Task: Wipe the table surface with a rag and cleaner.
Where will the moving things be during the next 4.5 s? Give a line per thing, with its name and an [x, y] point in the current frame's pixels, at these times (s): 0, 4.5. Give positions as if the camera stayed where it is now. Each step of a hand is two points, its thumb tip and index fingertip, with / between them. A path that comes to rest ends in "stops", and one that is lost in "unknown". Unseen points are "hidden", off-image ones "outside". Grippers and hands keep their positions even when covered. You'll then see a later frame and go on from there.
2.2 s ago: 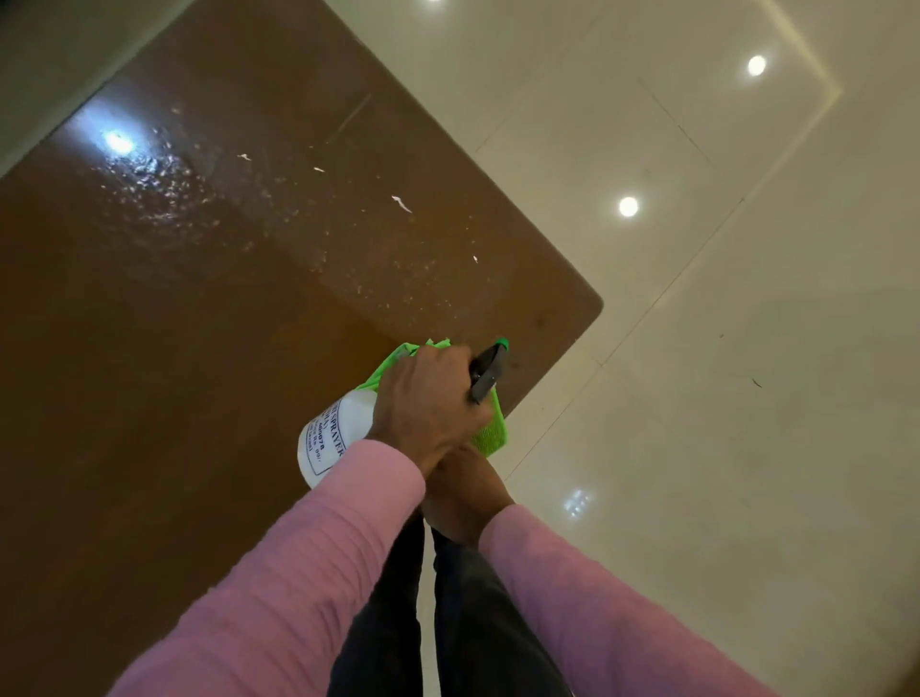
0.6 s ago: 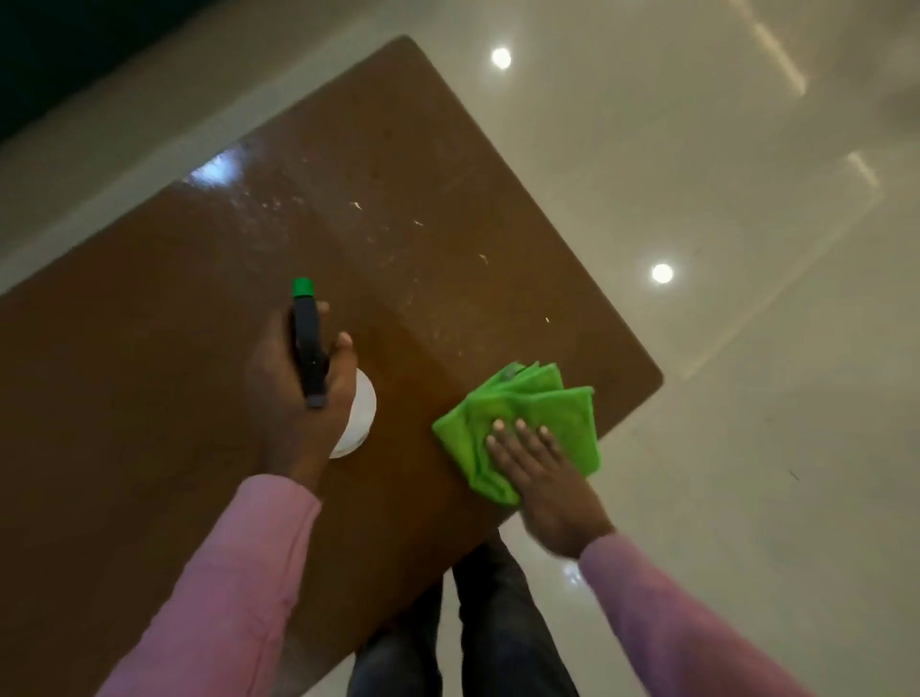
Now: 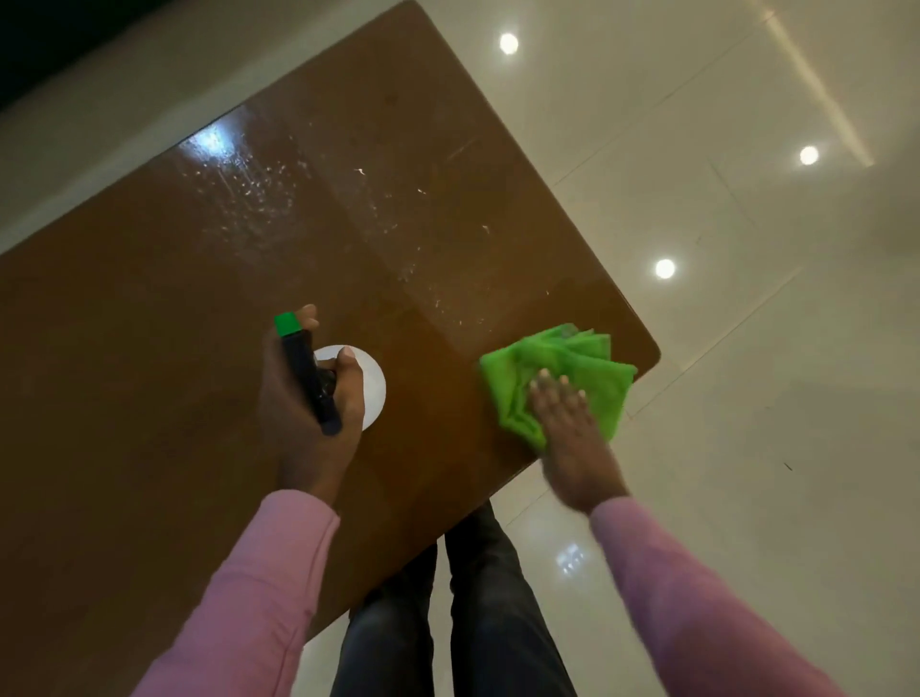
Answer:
white spray bottle with black and green nozzle: [333, 382] [254, 274]
folded green cleaning cloth: [558, 385] [332, 165]
left hand: [350, 354]/[313, 313] [256, 263]/[211, 231]
right hand: [544, 431]/[536, 378] [361, 224]/[304, 176]

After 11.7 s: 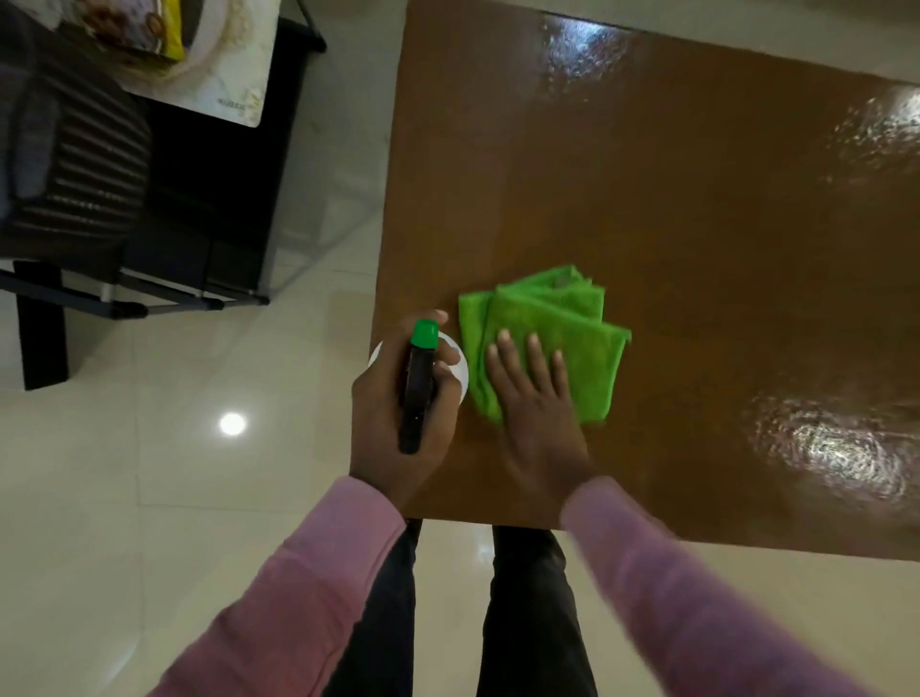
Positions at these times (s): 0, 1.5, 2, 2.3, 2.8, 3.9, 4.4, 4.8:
white spray bottle with black and green nozzle: [425, 377] hidden [302, 440] [262, 410] [392, 437] [419, 489] [418, 485] [419, 476]
folded green cleaning cloth: [543, 342] [463, 79] [541, 218] [454, 438] [494, 465] [524, 514] [526, 458] [532, 460]
right hand: [506, 424]/[494, 349] [395, 137]/[410, 73] [491, 260]/[520, 199] [439, 509]/[422, 445] [444, 528]/[456, 463] [563, 486]/[536, 483] [552, 449]/[561, 417] [572, 466]/[622, 425]

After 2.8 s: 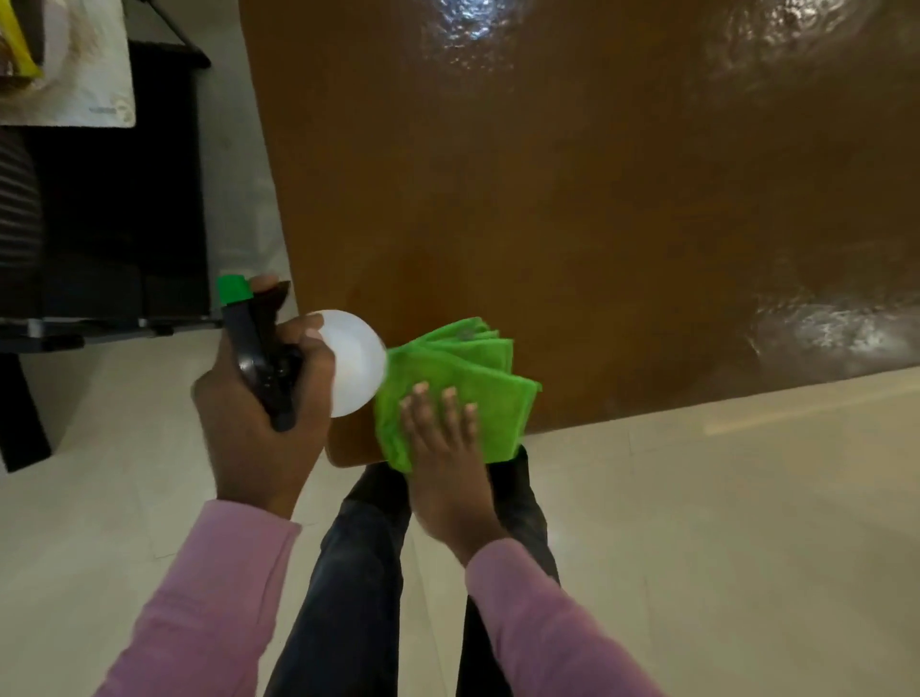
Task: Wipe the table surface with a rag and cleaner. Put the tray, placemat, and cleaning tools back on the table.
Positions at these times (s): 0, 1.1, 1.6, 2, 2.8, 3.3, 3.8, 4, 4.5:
white spray bottle with black and green nozzle: [309, 359] [359, 410] [362, 411] [366, 407] [375, 381] stops
folded green cleaning cloth: [456, 392] [467, 404] [477, 371] [482, 370] [488, 361] stops
left hand: [311, 339]/[284, 291] [376, 417]/[338, 358] [375, 418]/[326, 351] [382, 423]/[333, 353] [439, 577]/[317, 500] outside outside outside outside
right hand: [419, 463]/[411, 395] [492, 361]/[466, 366] [497, 351]/[499, 321] [520, 361]/[556, 308] [593, 489]/[630, 369] [362, 580]/[394, 424] outside outside outside

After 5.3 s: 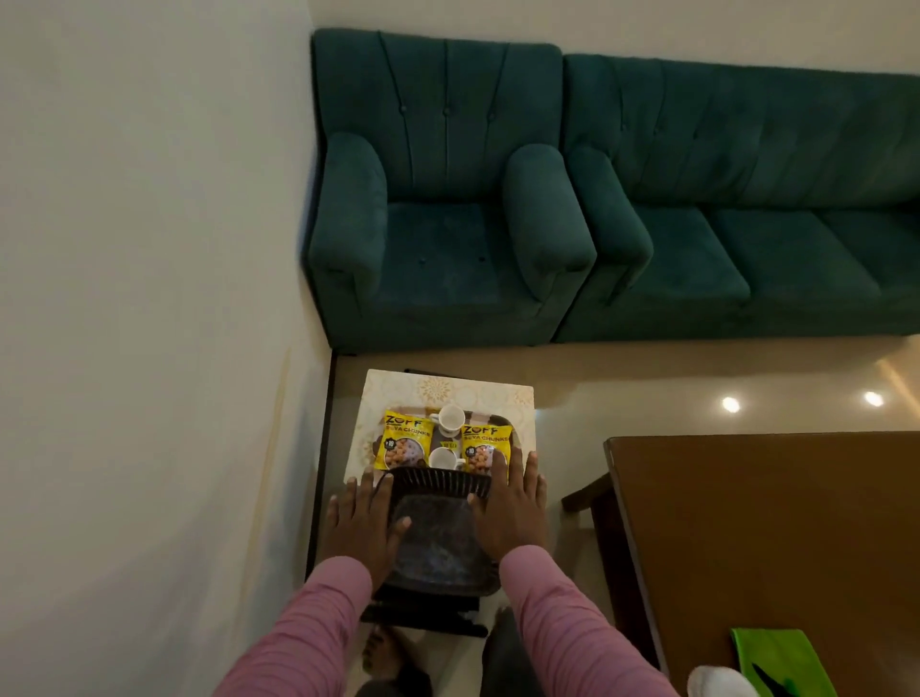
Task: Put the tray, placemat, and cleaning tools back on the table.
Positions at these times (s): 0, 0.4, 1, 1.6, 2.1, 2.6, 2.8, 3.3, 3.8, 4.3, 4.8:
serving tray with cups and yellow snack packets: [447, 441] [447, 441] [447, 449] [446, 452] [456, 403] [482, 425] [480, 460] [518, 531] [659, 604] [779, 661] [888, 684]
left hand: [404, 511]/[384, 470] [394, 473]/[379, 442] [395, 440]/[382, 426] [373, 456]/[373, 449] [374, 411]/[385, 402] [383, 446]/[394, 428] [367, 480]/[378, 464] [378, 561]/[398, 539] [531, 676]/[553, 654] outside outside
right hand: [472, 489]/[500, 444] [471, 463]/[495, 427] [495, 450]/[510, 434] [519, 442]/[520, 443] [538, 401]/[537, 399] [596, 426]/[588, 420] [609, 466]/[599, 457] [665, 542]/[650, 525] [810, 586]/[792, 573] outside/[910, 621] outside

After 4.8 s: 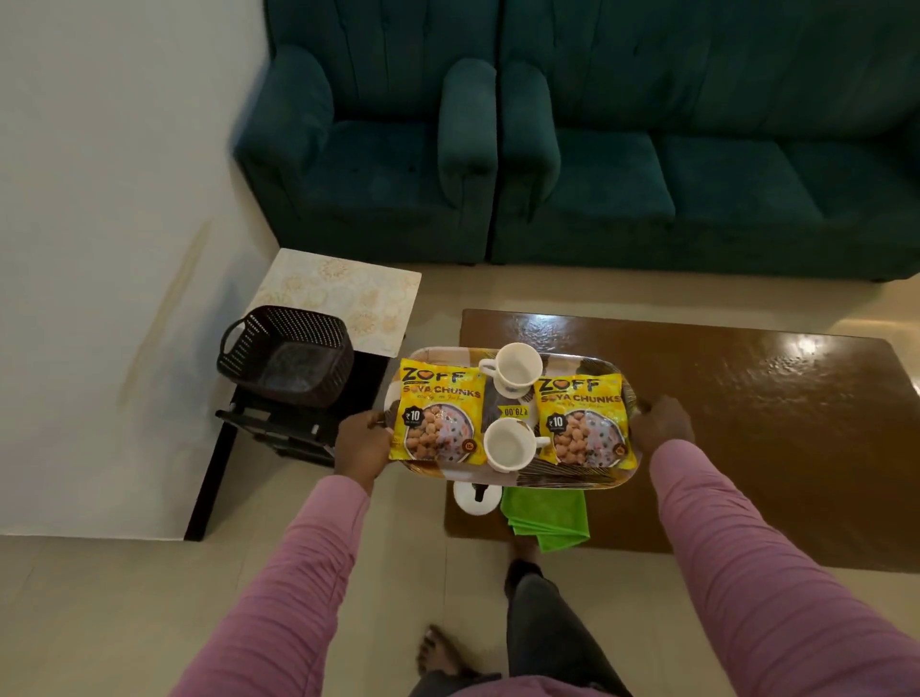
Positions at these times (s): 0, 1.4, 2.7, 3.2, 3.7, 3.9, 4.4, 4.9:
serving tray with cups and yellow snack packets: [512, 417] [533, 384] stops
left hand: [393, 430]/[406, 423] [457, 400]/[455, 391] [470, 421]/[459, 383] [411, 459]/[397, 410] [285, 447]/[269, 402] [219, 424]/[205, 378] [171, 372]/[162, 335] [165, 290]/[155, 263]
right hand: [640, 414]/[640, 412] [609, 379]/[602, 380] [532, 416]/[554, 378] [487, 452]/[516, 407] [365, 431]/[387, 380] [288, 410]/[312, 360] [235, 357]/[258, 314] [236, 275]/[256, 242]

